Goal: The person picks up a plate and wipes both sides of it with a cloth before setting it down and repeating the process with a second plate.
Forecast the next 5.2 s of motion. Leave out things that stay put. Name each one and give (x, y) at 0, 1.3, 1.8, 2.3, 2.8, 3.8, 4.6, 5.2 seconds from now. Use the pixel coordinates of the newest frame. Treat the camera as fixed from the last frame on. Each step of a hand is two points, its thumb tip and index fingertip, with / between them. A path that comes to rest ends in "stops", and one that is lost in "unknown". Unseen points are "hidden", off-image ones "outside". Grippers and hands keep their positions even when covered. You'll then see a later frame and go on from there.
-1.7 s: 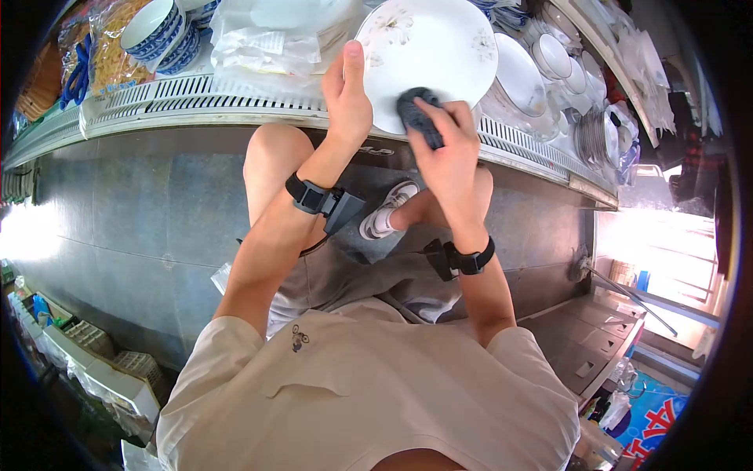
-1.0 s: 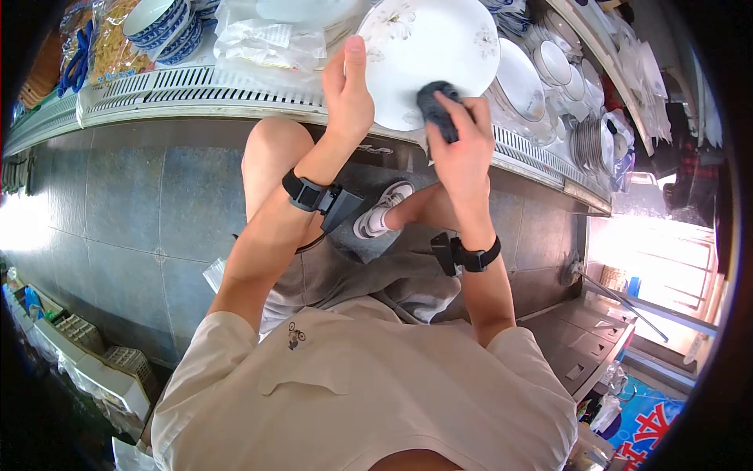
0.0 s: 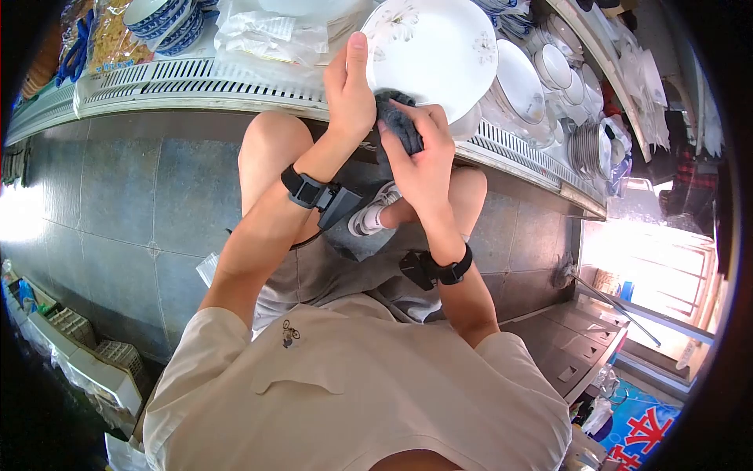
white floral plate: (428, 59) (441, 68) (450, 81) (452, 86) (456, 90) (437, 69) stops
dark gray cloth: (397, 124) (414, 128) (473, 123) (467, 129) (493, 129) (475, 104) (446, 115) (457, 107)
left hand: (353, 34)/(385, 40) (374, 42)/(386, 67) (397, 49)/(401, 67) (405, 56)/(405, 70) (401, 48)/(409, 73) (381, 33)/(393, 51) (375, 34)/(393, 48) (374, 34)/(393, 53)
right hand: (392, 129)/(399, 103) (408, 143)/(417, 115) (464, 136)/(470, 109) (460, 146)/(462, 116) (484, 126)/(491, 110) (468, 112)/(479, 90) (439, 126)/(447, 101) (450, 119)/(458, 95)

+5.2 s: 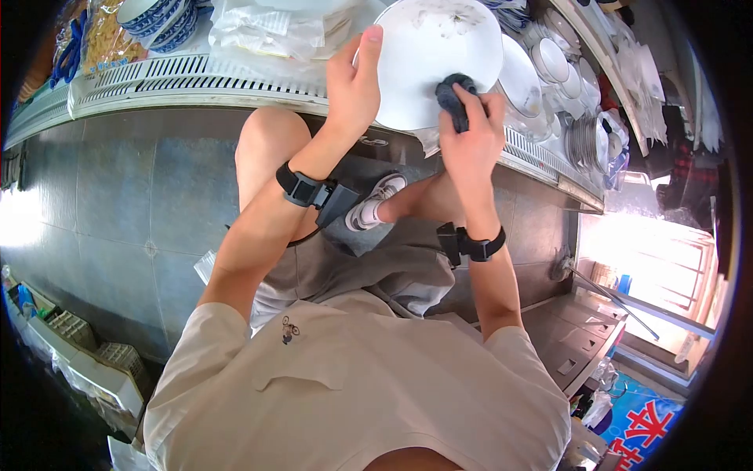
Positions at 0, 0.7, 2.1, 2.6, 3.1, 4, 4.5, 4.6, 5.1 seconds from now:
white floral plate: (434, 62) (426, 62) (427, 60) (436, 71) (439, 82) (434, 66) stops
dark gray cloth: (455, 100) (438, 102) (418, 109) (450, 111) (481, 112) (460, 114) (428, 114) (406, 127) (444, 110)
left hand: (372, 27)/(390, 46) (368, 25)/(388, 47) (368, 32)/(382, 45) (389, 39)/(391, 56) (405, 41)/(404, 57) (376, 26)/(391, 46) (373, 34)/(384, 54) (375, 36)/(384, 50) (377, 33)/(394, 55)
right hand: (448, 112)/(456, 88) (433, 112)/(441, 91) (412, 116)/(421, 94) (446, 127)/(448, 98) (469, 111)/(478, 92) (455, 100)/(461, 92) (422, 123)/(430, 99) (399, 132)/(408, 110) (437, 107)/(448, 90)

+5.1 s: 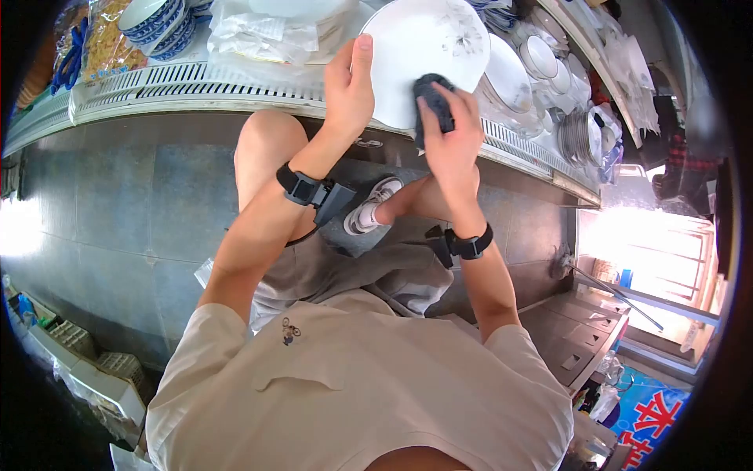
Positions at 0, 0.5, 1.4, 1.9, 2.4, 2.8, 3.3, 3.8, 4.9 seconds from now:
white floral plate: (424, 60) (430, 65) (414, 58) (429, 68) (431, 70) (419, 62) (441, 80) (443, 83) (417, 59)
dark gray cloth: (433, 106) (457, 100) (388, 114) (439, 108) (448, 110) (407, 114) (470, 102) (475, 112) (393, 116)
left hand: (366, 35)/(384, 55) (378, 42)/(384, 61) (366, 33)/(371, 61) (382, 40)/(386, 63) (385, 36)/(390, 60) (364, 31)/(373, 63) (393, 44)/(391, 70) (385, 34)/(401, 65) (352, 32)/(374, 43)
right hand: (426, 104)/(436, 87) (454, 109)/(457, 85) (382, 122)/(389, 98) (432, 110)/(443, 92) (445, 125)/(445, 96) (399, 122)/(408, 101) (465, 116)/(469, 90) (463, 108)/(471, 93) (388, 123)/(394, 100)

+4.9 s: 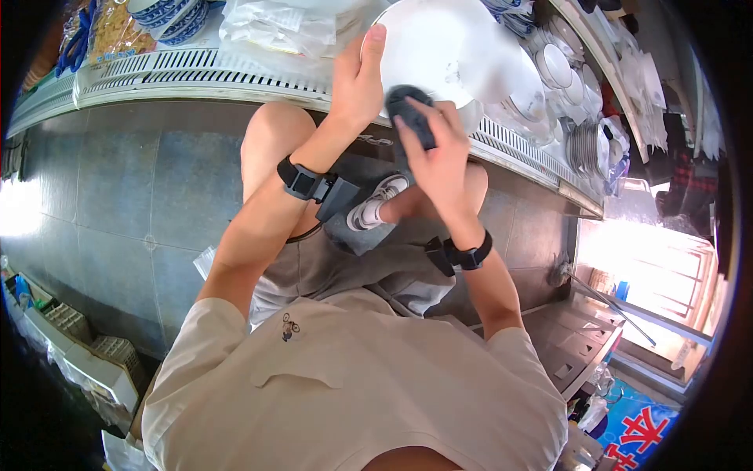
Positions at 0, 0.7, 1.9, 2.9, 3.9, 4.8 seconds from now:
white floral plate: (438, 61) (437, 59) (450, 68) (455, 83) (437, 74) (434, 80)
dark gray cloth: (409, 118) (418, 114) (489, 89) (448, 138) (488, 202) (486, 205)
left hand: (374, 28)/(394, 41) (373, 30)/(396, 38) (398, 40)/(412, 53) (405, 42)/(413, 60) (406, 29)/(401, 45) (405, 51)/(377, 59)
right hand: (404, 124)/(412, 101) (410, 120)/(419, 97) (481, 100)/(492, 74) (445, 156)/(449, 129) (498, 195)/(489, 187) (498, 198)/(488, 192)

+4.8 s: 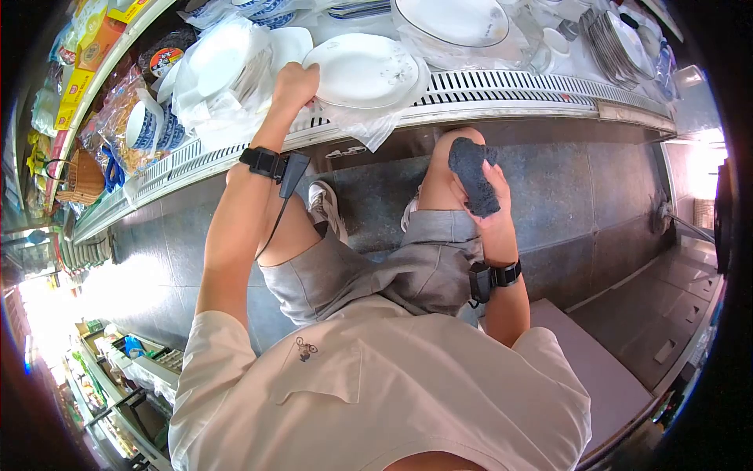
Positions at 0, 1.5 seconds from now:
white floral plate: (360, 71) (336, 95)
dark gray cloth: (473, 174) (472, 67)
left hand: (316, 64)/(305, 84) (403, 216)/(390, 192)
right hand: (484, 161)/(472, 158) outside

